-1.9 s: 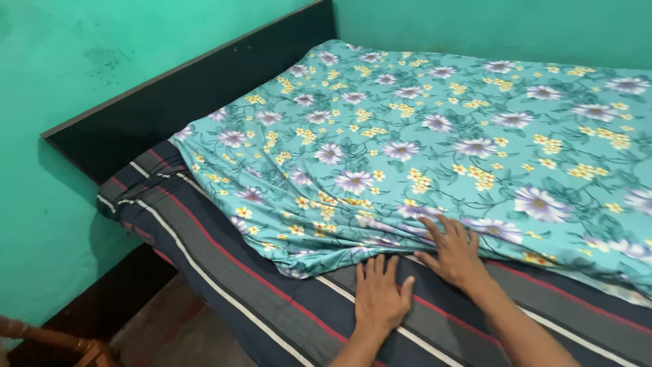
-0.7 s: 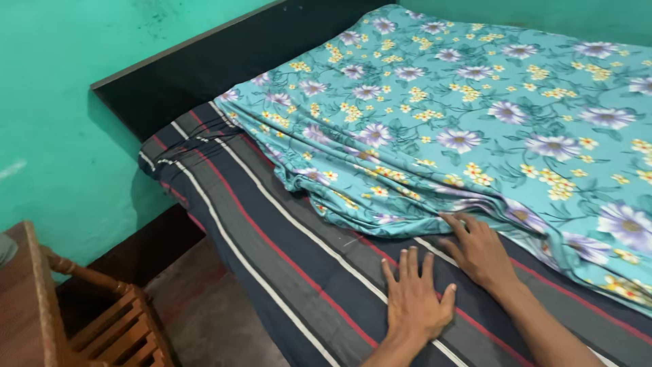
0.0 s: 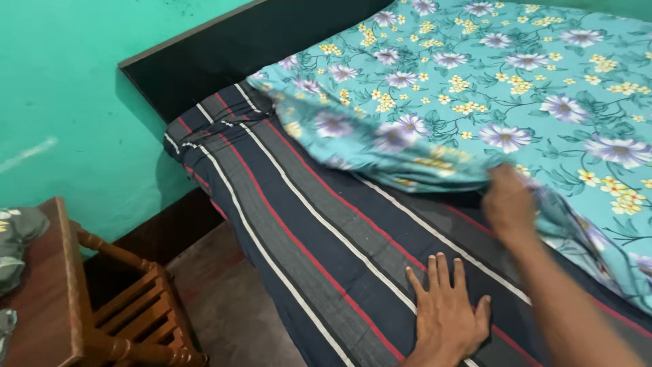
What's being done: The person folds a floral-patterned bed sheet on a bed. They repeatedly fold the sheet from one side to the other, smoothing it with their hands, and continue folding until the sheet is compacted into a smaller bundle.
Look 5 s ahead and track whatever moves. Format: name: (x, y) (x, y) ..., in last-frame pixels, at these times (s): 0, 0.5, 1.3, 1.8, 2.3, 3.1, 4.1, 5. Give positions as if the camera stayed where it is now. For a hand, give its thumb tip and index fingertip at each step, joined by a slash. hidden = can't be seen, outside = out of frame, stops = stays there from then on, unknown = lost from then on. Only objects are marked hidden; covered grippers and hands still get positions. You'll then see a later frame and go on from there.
teal floral bed sheet: (499, 112) (543, 137) (543, 137) outside outside outside outside outside
left hand: (487, 300)/(452, 260) (488, 297)/(455, 257) (547, 312)/(521, 272) outside outside unknown
right hand: (493, 181)/(486, 169) (490, 261)/(490, 237) outside outside unknown

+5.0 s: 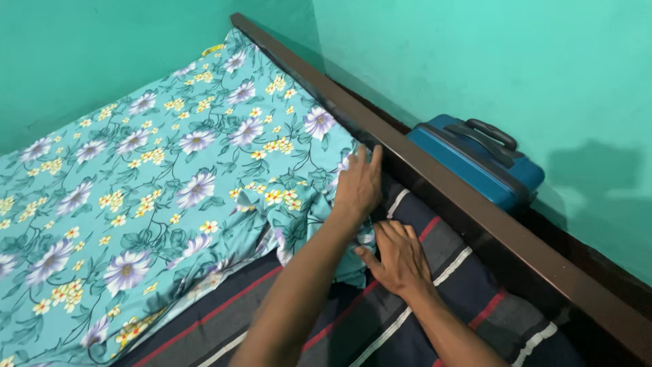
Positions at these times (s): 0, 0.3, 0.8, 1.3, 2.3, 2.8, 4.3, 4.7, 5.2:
teal floral bed sheet: (158, 194) (158, 189) (152, 200) (147, 202) (114, 205) (114, 205) (126, 206) (120, 203) (122, 215)
left hand: (374, 180)/(374, 159) (373, 169)/(370, 168) (354, 204)/(326, 167) (282, 236)/(287, 217) (326, 221)/(304, 215) (329, 227)/(306, 220) stops
right hand: (356, 249)/(375, 227) (355, 247)/(374, 229) (370, 234)/(373, 222) (362, 234)/(369, 228) (354, 234)/(361, 229) (352, 202)/(358, 183) (328, 157)/(343, 146) (309, 118)/(303, 114) (334, 170)/(339, 157)

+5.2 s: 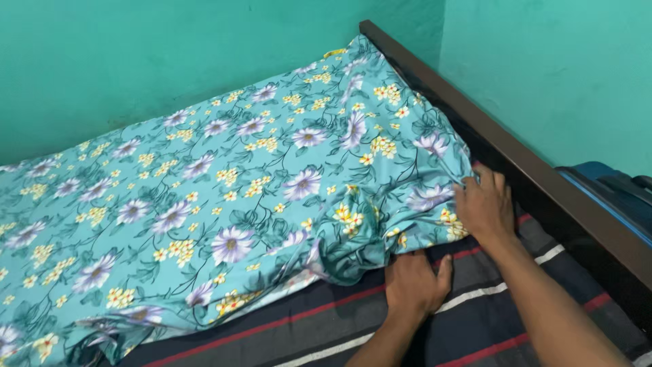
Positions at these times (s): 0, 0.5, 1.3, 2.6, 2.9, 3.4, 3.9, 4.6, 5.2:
teal floral bed sheet: (239, 194) (237, 192) (227, 195) (181, 203) (203, 198) (167, 204) (132, 222) (114, 229) (114, 229)
left hand: (448, 258)/(418, 243) (450, 263)/(426, 254) (444, 269)/(426, 246) (264, 328)/(249, 293) (267, 323)/(254, 288) (259, 313)/(244, 279) (245, 332)/(220, 300) (225, 327)/(221, 318) (127, 323)/(113, 319)
right hand: (455, 191)/(464, 179) (414, 209)/(423, 208) (412, 230)/(420, 219) (337, 221)/(354, 183) (354, 256)/(360, 223) (319, 222)/(324, 195) (269, 262)/(267, 249) (246, 313)/(252, 292) (182, 356)/(196, 326)

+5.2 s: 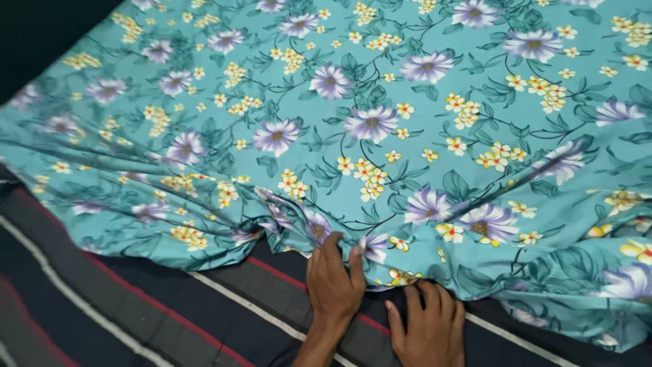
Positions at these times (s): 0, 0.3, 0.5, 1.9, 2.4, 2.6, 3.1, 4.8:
teal floral bed sheet: (372, 127) (372, 127) (336, 138) (325, 152) (306, 143) (314, 144) (319, 142) (211, 116)
left hand: (359, 251)/(341, 234) (335, 257)/(320, 236) (329, 263)/(317, 238) (361, 261)/(356, 245) (302, 300)/(297, 263) (234, 257)/(200, 234) (240, 207)/(230, 196) (80, 238)/(61, 219)
right hand: (390, 306)/(409, 284) (347, 308)/(373, 285) (337, 309)/(365, 285) (357, 310)/(391, 288) (367, 295)/(408, 290) (370, 294)/(412, 294) (371, 298)/(415, 299) unknown

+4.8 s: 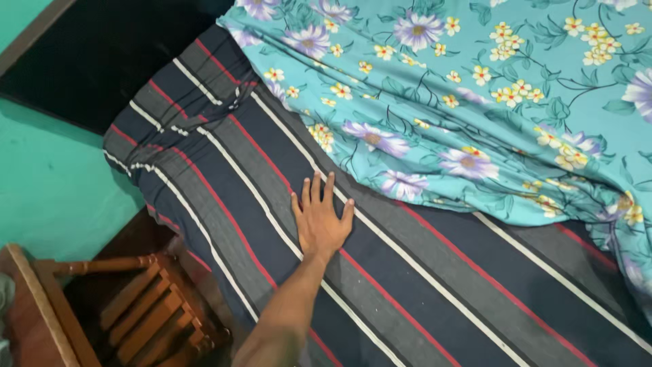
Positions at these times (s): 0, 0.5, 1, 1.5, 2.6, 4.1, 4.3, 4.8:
teal floral bed sheet: (499, 97) (499, 97) (494, 56) (468, 57) (422, 54) (348, 27) (350, 20) (368, 15)
left hand: (352, 202)/(330, 173) (353, 199)/(331, 171) (356, 202)/(333, 172) (353, 198)/(330, 169) (353, 202)/(324, 176) (300, 145)/(304, 147) (296, 68)/(290, 72) (296, 62)/(303, 64)

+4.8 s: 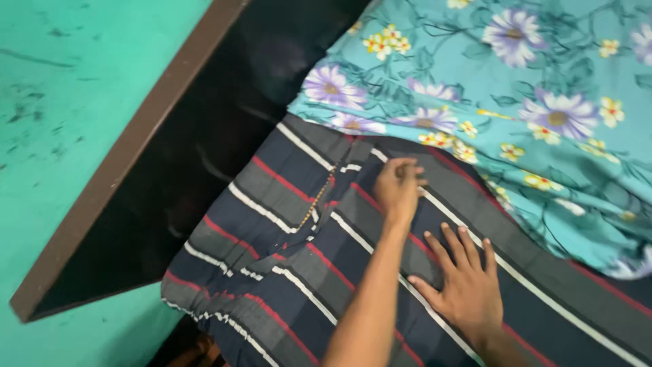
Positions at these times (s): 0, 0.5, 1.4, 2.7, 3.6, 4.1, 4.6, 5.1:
teal floral bed sheet: (514, 107) (526, 107) (514, 92) (532, 104) (532, 104) (537, 98) (515, 98) (518, 107)
left hand: (409, 161)/(412, 158) (332, 107)/(310, 89) (352, 84)/(325, 93) (375, 166)/(362, 144) (380, 170)/(349, 152) (381, 180)/(347, 159) (372, 177)/(345, 153) (371, 173)/(345, 150)
right hand: (413, 278)/(429, 234) (418, 273)/(437, 232) (417, 273)/(434, 233) (411, 280)/(425, 241) (405, 292)/(423, 248) (410, 199)/(424, 159) (538, 144)/(532, 125) (471, 136)/(496, 135)

